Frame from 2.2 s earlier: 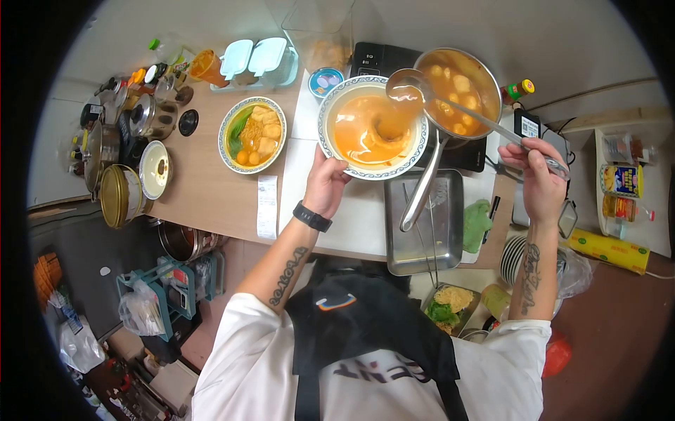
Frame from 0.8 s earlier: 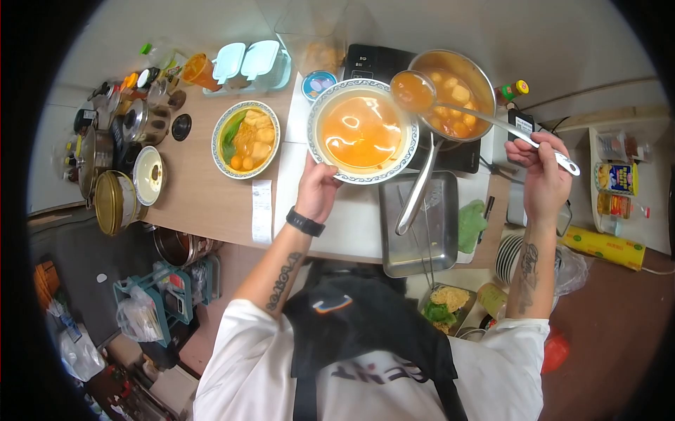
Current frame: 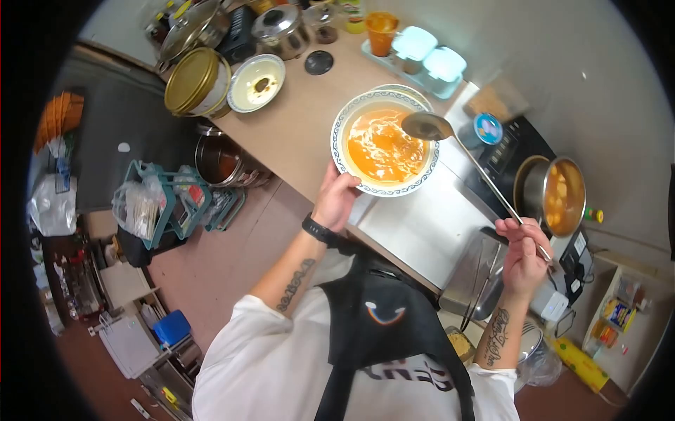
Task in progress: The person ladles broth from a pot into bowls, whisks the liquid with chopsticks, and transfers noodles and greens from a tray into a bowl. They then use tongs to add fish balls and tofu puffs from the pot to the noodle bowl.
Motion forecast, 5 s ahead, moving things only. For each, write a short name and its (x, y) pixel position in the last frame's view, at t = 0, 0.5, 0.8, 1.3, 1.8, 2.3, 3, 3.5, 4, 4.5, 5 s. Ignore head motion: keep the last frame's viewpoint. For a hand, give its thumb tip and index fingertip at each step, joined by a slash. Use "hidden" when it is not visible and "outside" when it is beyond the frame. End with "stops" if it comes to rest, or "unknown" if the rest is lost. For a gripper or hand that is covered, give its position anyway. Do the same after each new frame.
long steel ladle: (480, 171) (370, 130) (351, 120) (350, 113) (454, 148) (577, 238) (581, 243) (580, 238) (567, 238) (575, 240) (579, 241)
patterned bowl of orange broth: (385, 142) (312, 115) (316, 107) stops
patterned bowl with brown seasoning paste: (256, 83) (256, 83) (256, 83) (256, 84) (259, 120) (426, 167) (507, 192) stops
left hand: (355, 178)/(351, 146) (296, 147)/(293, 131) (302, 136)/(299, 122) (251, 107)/(245, 105) (250, 157)/(243, 139) (388, 198)/(394, 170) (480, 208)/(482, 177) stops
right hand: (526, 241)/(521, 227) (422, 166)/(414, 156) (384, 152)/(379, 144) (380, 148)/(373, 140) (522, 216)/(510, 197) (584, 270)/(582, 260) (591, 265)/(586, 257) (600, 274)/(595, 264) (577, 282)/(574, 274) (587, 264)/(583, 256) (590, 264)/(586, 256)

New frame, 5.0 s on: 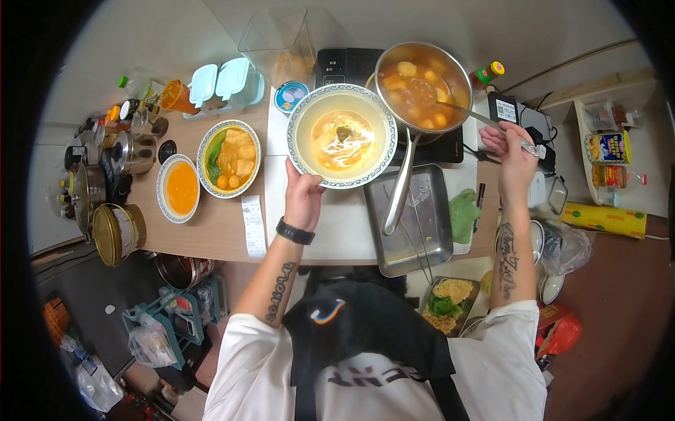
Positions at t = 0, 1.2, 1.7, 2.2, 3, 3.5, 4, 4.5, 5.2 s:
long steel ladle: (475, 115) (471, 110) (473, 113) (469, 109) (468, 112) (472, 114) (476, 112) (442, 115) (465, 115)
right hand: (511, 128)/(499, 123) (509, 141)/(499, 130) (503, 128)/(493, 123) (528, 130)/(515, 124) (513, 153)/(502, 143) (504, 132)/(495, 126) (528, 130)/(516, 124) (504, 151)/(490, 142) (496, 134)/(488, 127)

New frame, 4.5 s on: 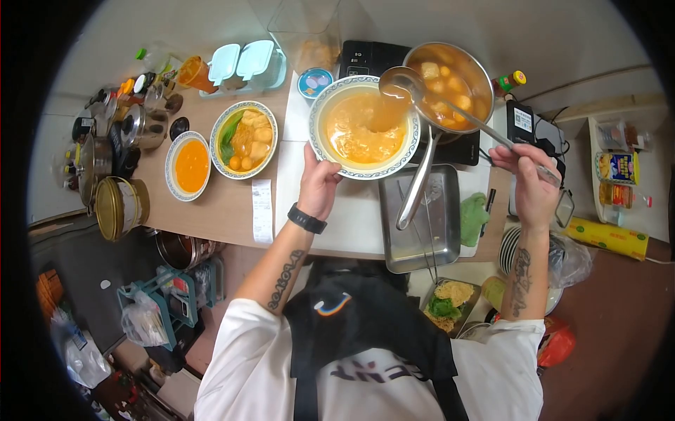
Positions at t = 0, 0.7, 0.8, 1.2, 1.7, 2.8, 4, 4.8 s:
long steel ladle: (467, 116) (488, 119) (491, 117) (493, 117) (464, 115) (478, 134) stops
patterned bowl with brown seasoning paste: (364, 127) (364, 128) (364, 127) (365, 128) (362, 126) (223, 203) (158, 197) (157, 197)
thin metal tongs: (430, 242) (430, 242) (430, 242) (430, 242) hidden (415, 230) (129, 222) (131, 215)
left hand: (335, 163)/(326, 133) (335, 164)/(325, 133) (335, 164)/(326, 134) (334, 163)/(325, 135) (333, 162)/(322, 133) (218, 251)/(204, 226) (157, 226)/(152, 215) (165, 262)/(167, 250)
right hand: (524, 157)/(512, 147) (516, 140)/(508, 133) (518, 138)/(510, 131) (538, 138)/(528, 131) (527, 152)/(515, 140) (423, 249)/(435, 240) (157, 216)/(157, 207) (155, 206)/(155, 198)

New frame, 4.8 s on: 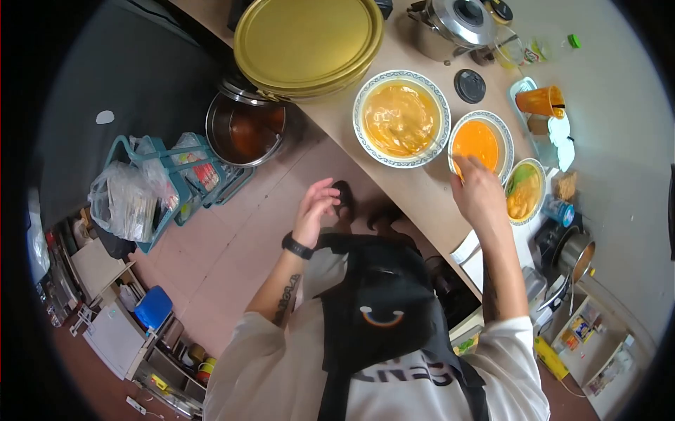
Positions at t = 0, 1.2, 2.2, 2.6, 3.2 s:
thin metal tongs: (447, 154) (443, 146) (432, 167) (456, 168) (498, 189)
left hand: (326, 200)/(330, 181) (321, 210)/(326, 197) (376, 274)/(379, 272) (392, 268)/(391, 267) (385, 260)/(390, 252)
right hand: (461, 173)/(460, 159) (464, 172)/(464, 164) (458, 171)/(461, 166) (471, 180)/(469, 177) (469, 191)/(464, 188)

